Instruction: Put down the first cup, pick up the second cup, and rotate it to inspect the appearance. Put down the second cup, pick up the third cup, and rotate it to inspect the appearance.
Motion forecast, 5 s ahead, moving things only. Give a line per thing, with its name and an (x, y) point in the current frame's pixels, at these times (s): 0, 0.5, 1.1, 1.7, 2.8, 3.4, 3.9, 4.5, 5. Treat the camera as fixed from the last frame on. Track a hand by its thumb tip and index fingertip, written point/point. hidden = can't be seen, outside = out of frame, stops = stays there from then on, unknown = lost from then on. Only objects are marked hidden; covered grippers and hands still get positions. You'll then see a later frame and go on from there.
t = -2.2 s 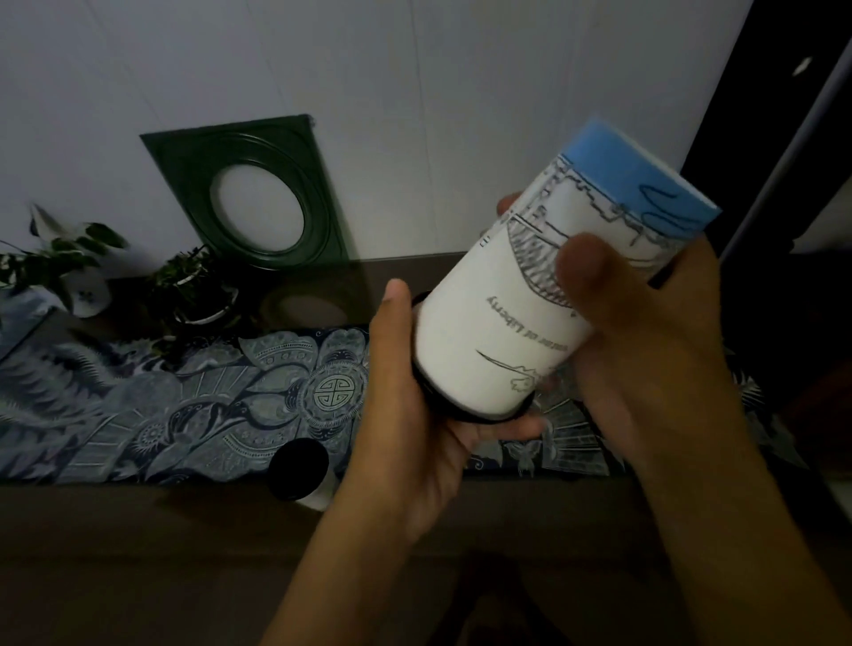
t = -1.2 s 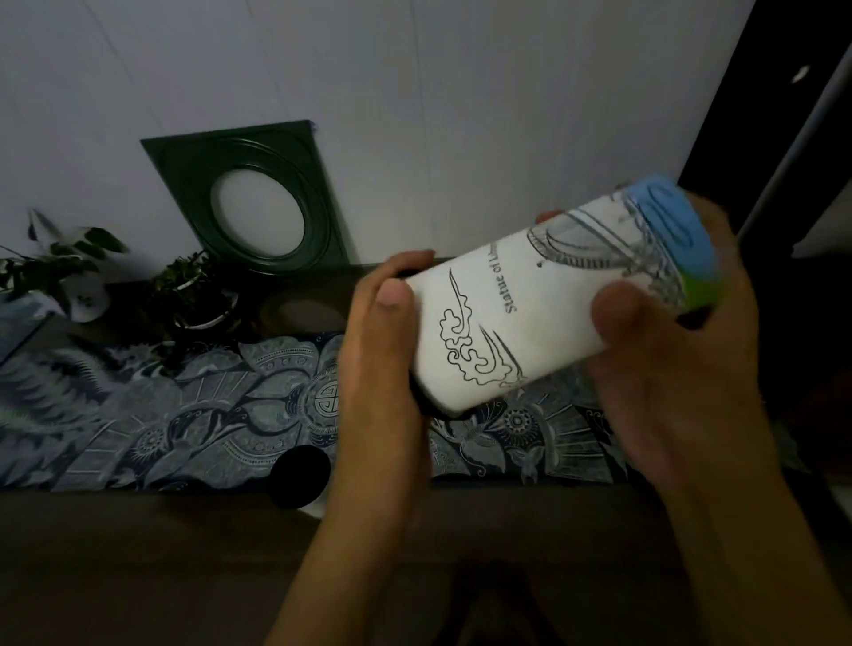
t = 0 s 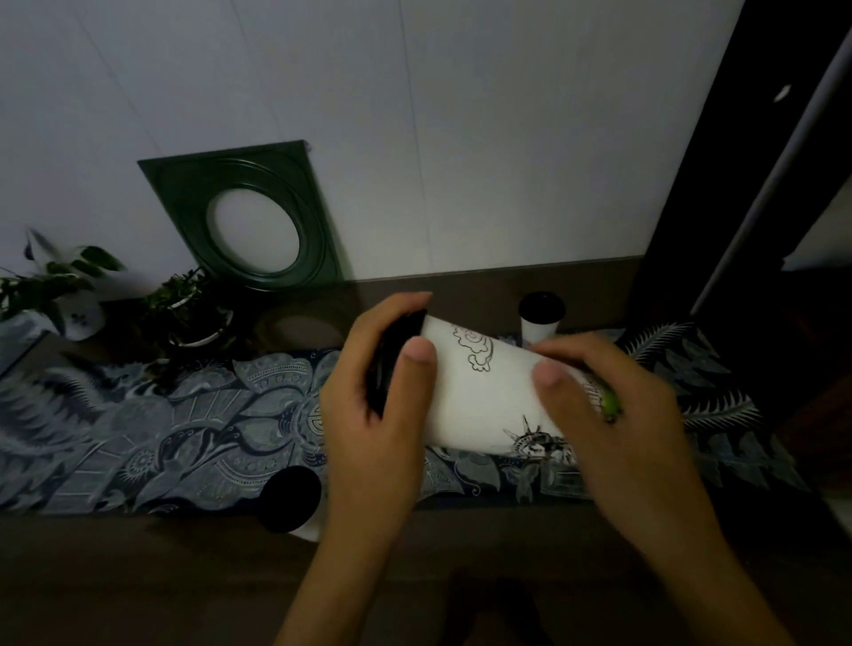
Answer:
white printed paper cup with black lid: (486, 393) (510, 399) (521, 394) (507, 395) (450, 480) (435, 513) (430, 510) (440, 496) (440, 496)
left hand: (426, 341)/(434, 303) (459, 338)/(465, 287) (479, 335)/(492, 294) (479, 354)/(482, 318) (423, 474)/(425, 460) (413, 516)/(418, 498) (405, 506)/(398, 477) (498, 409)/(455, 344) (558, 329)/(524, 286)
right hand: (541, 374)/(519, 365) (557, 373)/(533, 394) (522, 436)/(515, 366) (496, 478)/(503, 354) (482, 471)/(464, 457) (460, 510)/(454, 501) (463, 494)/(468, 479) (533, 407)/(566, 347) (590, 341)/(613, 303)

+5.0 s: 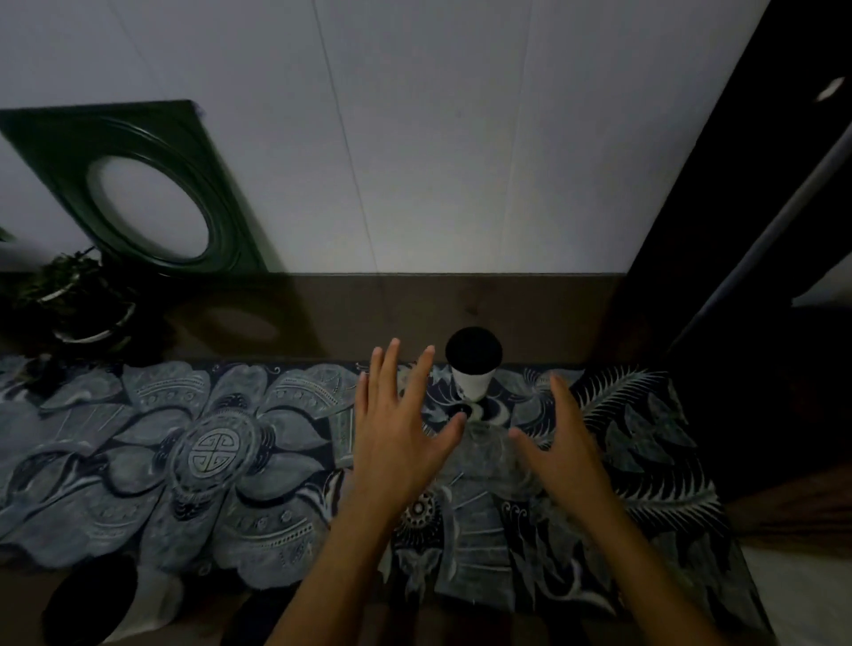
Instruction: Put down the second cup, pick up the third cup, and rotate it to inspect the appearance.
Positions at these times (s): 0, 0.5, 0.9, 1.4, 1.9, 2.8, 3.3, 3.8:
white printed paper cup with black lid: (473, 364) (485, 355) (475, 362) (536, 456) outside outside outside outside
left hand: (462, 413)/(426, 347) (504, 357)/(490, 325) (488, 348)/(474, 326) (432, 356)/(487, 334) (519, 550)/(615, 480) (526, 603)/(600, 513) (551, 641)/(628, 529) outside/(646, 512)
right hand: (508, 425)/(550, 371) (455, 386)/(476, 357) (459, 405)/(468, 368) (543, 554)/(556, 404) outside/(722, 637) unknown

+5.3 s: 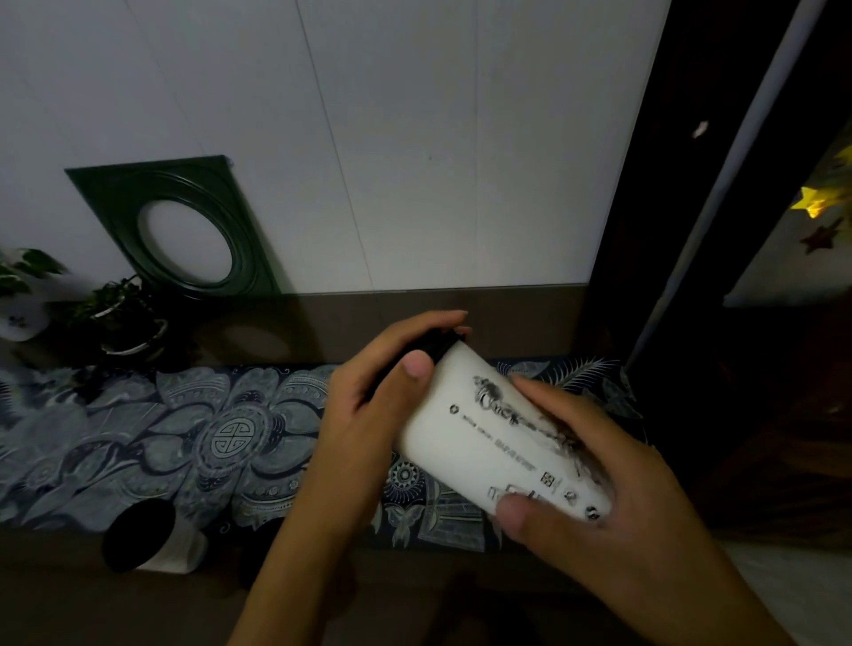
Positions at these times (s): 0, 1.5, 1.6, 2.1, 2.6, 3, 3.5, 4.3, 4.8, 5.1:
white printed paper cup with black lid: (493, 437) (498, 429) (496, 429) (496, 432) (504, 442) (518, 446) (507, 444) (498, 438) (504, 459) (496, 446)
left hand: (439, 352)/(466, 318) (430, 348)/(462, 314) (434, 346)/(463, 315) (437, 351)/(464, 322) (441, 352)/(475, 325) (446, 348)/(483, 319) (438, 351)/(479, 320) (419, 345)/(460, 318) (428, 358)/(471, 331) (415, 355)/(457, 327)
right hand: (500, 532)/(496, 396) (514, 516)/(521, 362) (492, 547)/(508, 376) (500, 536)/(515, 376) (520, 547)/(513, 383) (583, 505)/(529, 401) (542, 504)/(515, 399) (517, 520)/(508, 375) (563, 511)/(508, 399) (498, 563)/(501, 397)

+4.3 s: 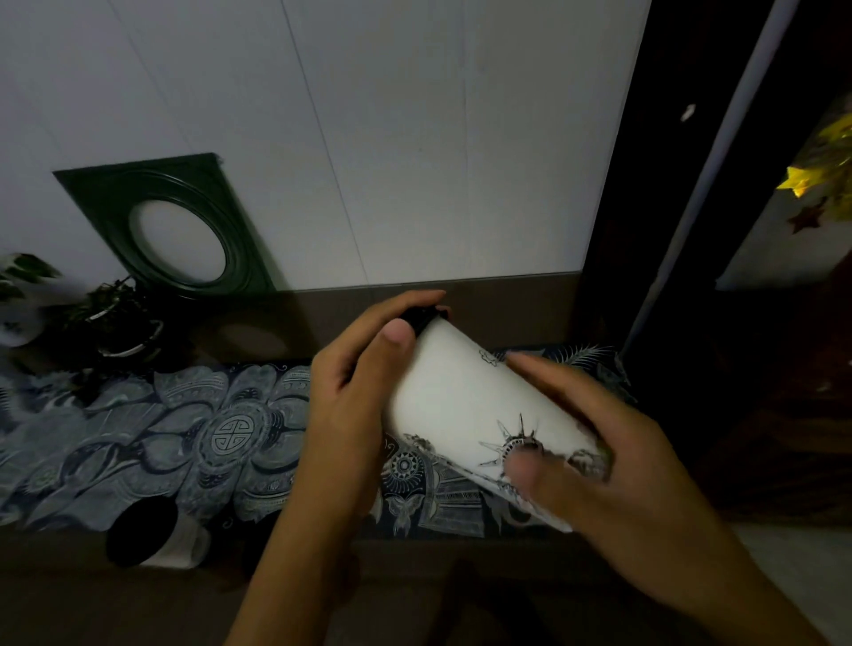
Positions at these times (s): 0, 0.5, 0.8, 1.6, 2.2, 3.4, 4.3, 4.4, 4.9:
white printed paper cup with black lid: (486, 416) (492, 435) (485, 423) (488, 435) (493, 430) (484, 423) (510, 396) (516, 392) (517, 376)
left hand: (407, 328)/(448, 301) (416, 340)/(459, 313) (403, 337)/(445, 311) (397, 339)/(439, 310) (394, 340)/(438, 306) (380, 341)/(424, 309) (405, 350)/(435, 314) (413, 339)/(430, 312) (412, 357)/(467, 352)
right hand: (504, 491)/(495, 355) (546, 478)/(495, 378) (487, 533)/(488, 375) (549, 494)/(501, 383) (525, 515)/(499, 369) (488, 545)/(489, 385) (550, 405)/(562, 367) (577, 393)/(564, 341) (571, 294)/(568, 268)

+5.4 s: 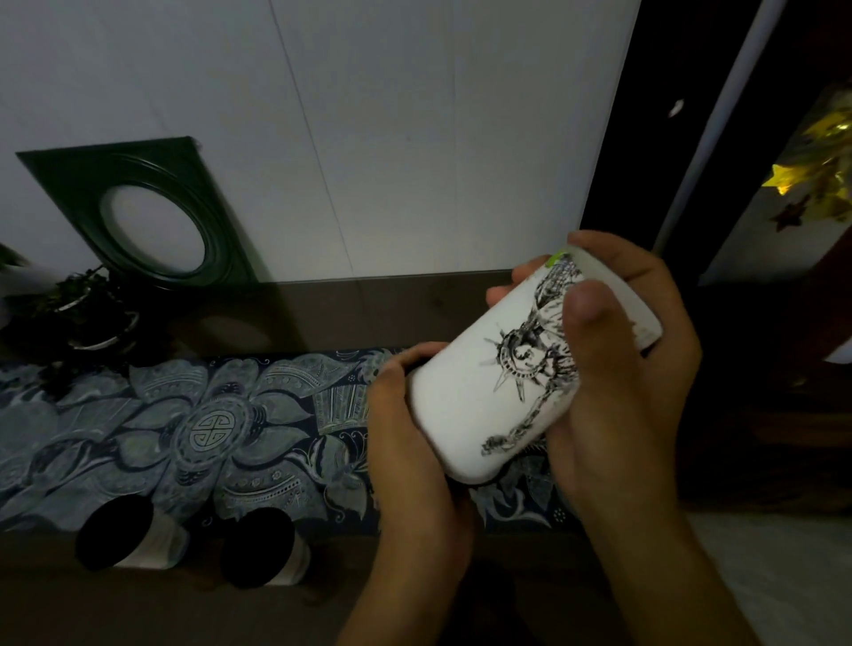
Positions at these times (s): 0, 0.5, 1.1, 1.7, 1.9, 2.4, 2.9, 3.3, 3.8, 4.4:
white printed paper cup with black lid: (519, 369) (533, 363) (545, 365) (543, 365) (543, 363) (547, 376) (555, 381) (459, 391) (425, 493) (426, 567)
left hand: (409, 358)/(454, 344) (425, 350)/(513, 350) (435, 337)/(518, 351) (425, 344)/(502, 356) (409, 350)/(468, 346) (413, 356)/(471, 351) (422, 372)/(479, 376) (400, 392)/(429, 386) (380, 485)/(401, 466) (395, 553)/(407, 552)
right hand: (575, 297)/(561, 248) (560, 331)/(541, 245) (588, 337)/(558, 257) (576, 338)/(532, 267) (567, 340)/(539, 283) (576, 361)/(552, 293) (597, 365)/(562, 300) (435, 475)/(479, 373) (458, 505)/(454, 458) (452, 562)/(448, 551)

